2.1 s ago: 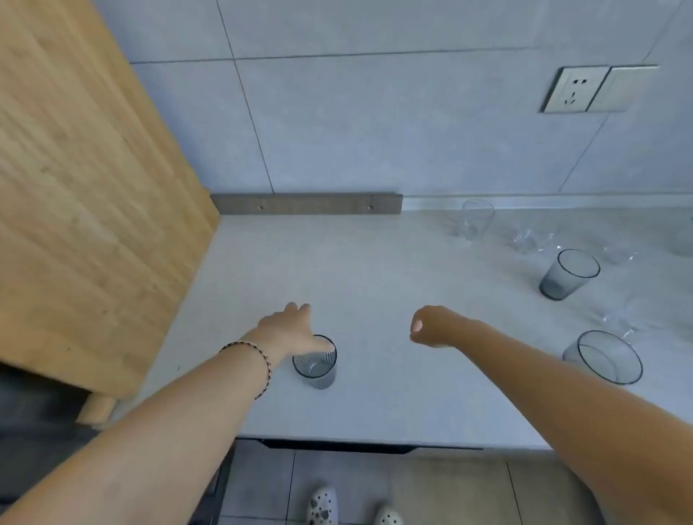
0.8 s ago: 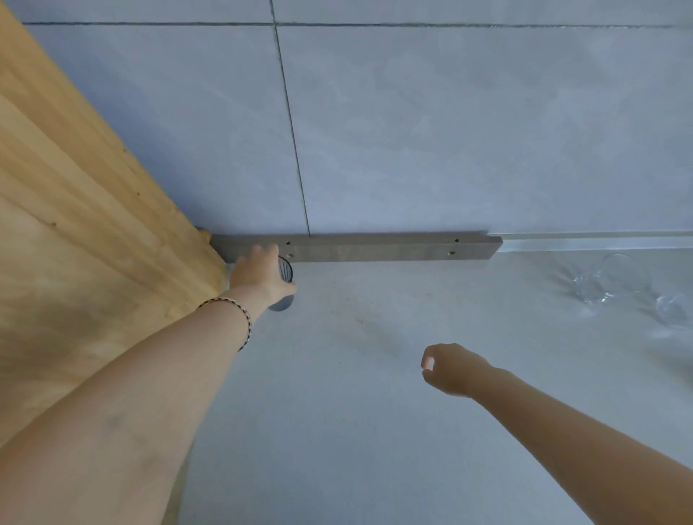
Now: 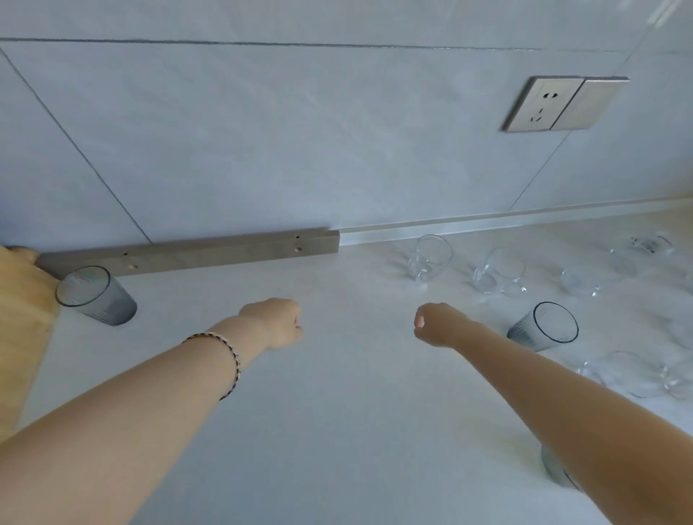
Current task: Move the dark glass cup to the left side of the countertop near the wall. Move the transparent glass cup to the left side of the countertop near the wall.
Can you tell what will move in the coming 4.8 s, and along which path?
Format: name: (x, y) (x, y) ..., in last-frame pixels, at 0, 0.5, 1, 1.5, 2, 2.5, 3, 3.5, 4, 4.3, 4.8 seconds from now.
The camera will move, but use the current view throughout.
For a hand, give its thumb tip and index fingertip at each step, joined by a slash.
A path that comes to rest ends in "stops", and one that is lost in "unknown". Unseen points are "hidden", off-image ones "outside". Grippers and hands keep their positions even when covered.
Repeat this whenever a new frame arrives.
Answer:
clear glass mug: (429, 259) (424, 255) (353, 292) (192, 282) stops
dark ribbed glass tumbler: (544, 327) (544, 327) (544, 327) (544, 327) (544, 327) (544, 327) (533, 328) (341, 317) (263, 272) stops
left hand: (298, 323)/(293, 324) (309, 327)/(303, 325) (210, 354)/(209, 355) (94, 364)/(96, 368) (116, 360)/(113, 364) (338, 347)/(338, 350) (370, 375)/(372, 380) (213, 395)/(216, 399) (159, 384)/(161, 387) (185, 373)/(184, 377) (343, 350)/(342, 354)
right hand: (420, 328)/(416, 322) (414, 269)/(432, 237) (345, 312)/(351, 265) (176, 296)/(198, 262) (219, 341)/(235, 319) (479, 336)/(480, 313) (536, 342)/(546, 304) (335, 332)/(342, 283) (251, 282)/(269, 240) (282, 312)/(298, 275) (489, 276)/(500, 254)

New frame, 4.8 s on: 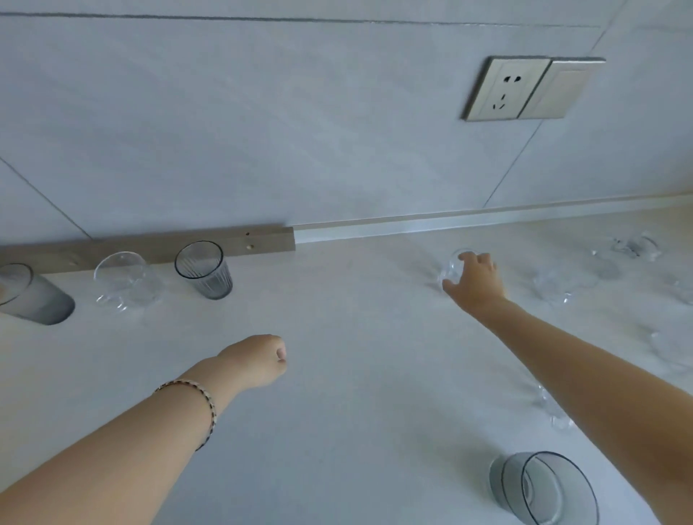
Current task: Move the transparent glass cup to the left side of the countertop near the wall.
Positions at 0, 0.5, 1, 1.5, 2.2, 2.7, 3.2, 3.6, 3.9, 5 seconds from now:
clear glass mug: (459, 270) (460, 272) (313, 261) (298, 262) stops
wide smoky glass cup: (541, 489) (541, 489) (541, 489) (541, 489) (541, 489) (485, 469) (173, 457) (6, 386) outside hidden
left hand: (279, 358)/(280, 361) (298, 360)/(300, 365) (228, 370)/(230, 374) (197, 392)/(200, 395) (258, 489)/(255, 496) outside outside outside outside (388, 394)/(390, 401)
right hand: (446, 280)/(462, 256) (449, 281)/(482, 256) (313, 282)/(316, 235) (334, 304)/(333, 265) outside/(553, 453) outside/(508, 450) outside/(161, 419) outside outside (552, 376)/(570, 343)

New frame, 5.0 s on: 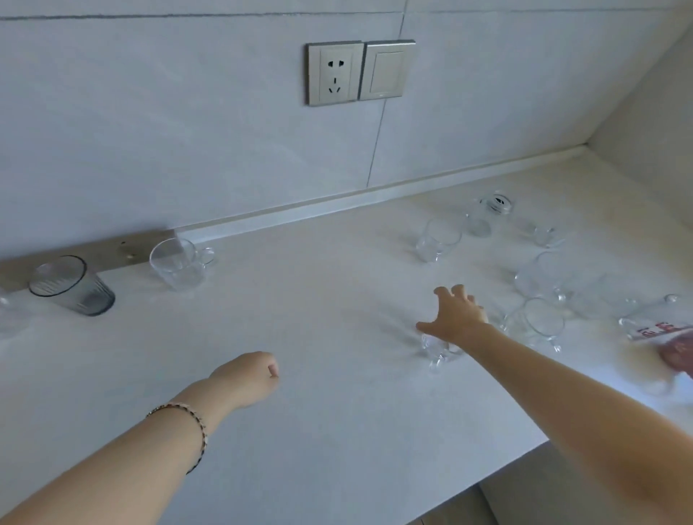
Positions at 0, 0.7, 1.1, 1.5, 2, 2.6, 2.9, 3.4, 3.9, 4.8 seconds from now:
clear faceted glass mug: (442, 342) (323, 340) (58, 406) outside outside stops
clear yellowish glass mug: (534, 324) (534, 324) (534, 324) (534, 324) (534, 324) (534, 324) (534, 324) (528, 320) (371, 324) (61, 349)
left hand: (272, 372)/(274, 378) (145, 422)/(151, 428) outside outside outside (191, 391)/(197, 394) (326, 364)/(328, 368) (346, 360)/(347, 366) (217, 403)/(220, 410) outside
right hand: (418, 325)/(435, 295) (315, 358)/(321, 314) (23, 437)/(63, 375) outside outside/(29, 397) (341, 392)/(351, 378) (470, 348)/(470, 338) (518, 334)/(538, 300) (369, 351)/(367, 297) (39, 380)/(56, 321)

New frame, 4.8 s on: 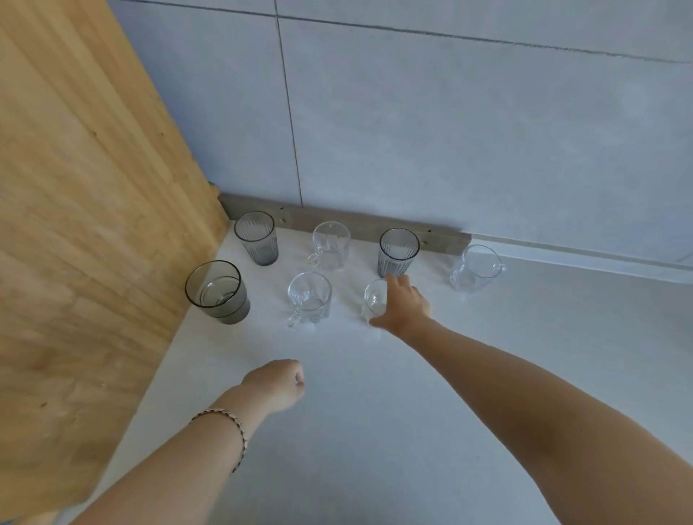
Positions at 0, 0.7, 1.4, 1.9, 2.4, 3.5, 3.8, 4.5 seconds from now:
clear glass mug: outside outside outside outside (583, 358) (474, 319) stops
left hand: (297, 379)/(299, 385) (459, 392)/(452, 390) (654, 420)/(657, 426) (593, 412)/(597, 418) (468, 404)/(471, 409) (546, 413)/(544, 418) outside outside
right hand: (371, 321)/(387, 279) (585, 427)/(580, 412) outside outside (592, 385)/(595, 329) (654, 445)/(635, 421) outside outside

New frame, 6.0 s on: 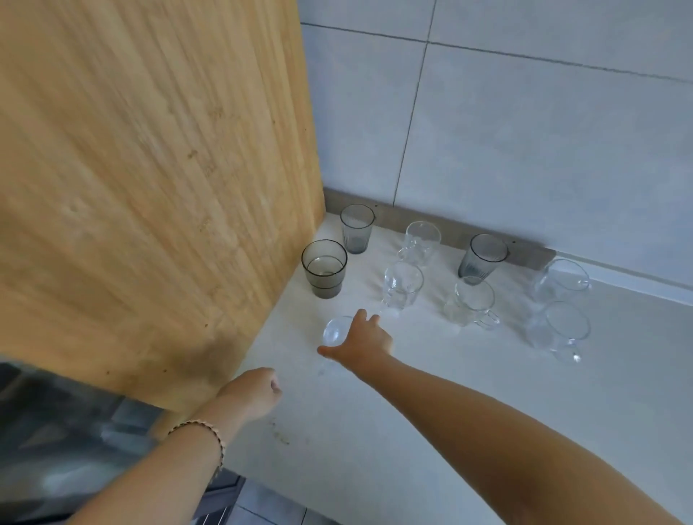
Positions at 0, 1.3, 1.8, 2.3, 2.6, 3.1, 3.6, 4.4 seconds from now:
clear round glass mug: (339, 334) (306, 326) stops
clear glass cup: outside outside outside outside outside outside (544, 407) (381, 330)
left hand: (277, 382)/(277, 388) (442, 386)/(453, 391) outside outside outside outside (412, 406)/(413, 413) (331, 380)/(332, 385)
right hand: (321, 348)/(357, 320) (553, 435)/(546, 417) outside outside outside outside (548, 440)/(555, 375) (378, 353)/(406, 308)

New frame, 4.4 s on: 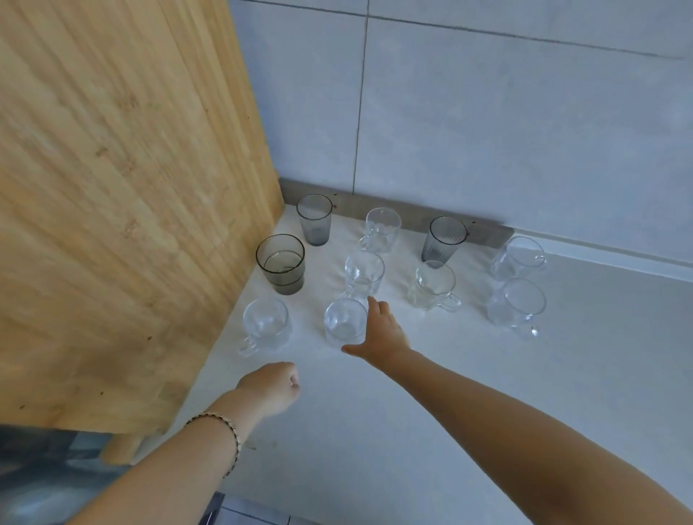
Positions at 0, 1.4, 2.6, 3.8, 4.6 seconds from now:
glass with red lettering: outside outside outside (433, 339) hidden
left hand: (294, 380)/(296, 385) outside (597, 451)/(598, 457) (422, 410)/(427, 416) outside
right hand: (342, 347)/(369, 298) outside outside (513, 420)/(506, 408) outside

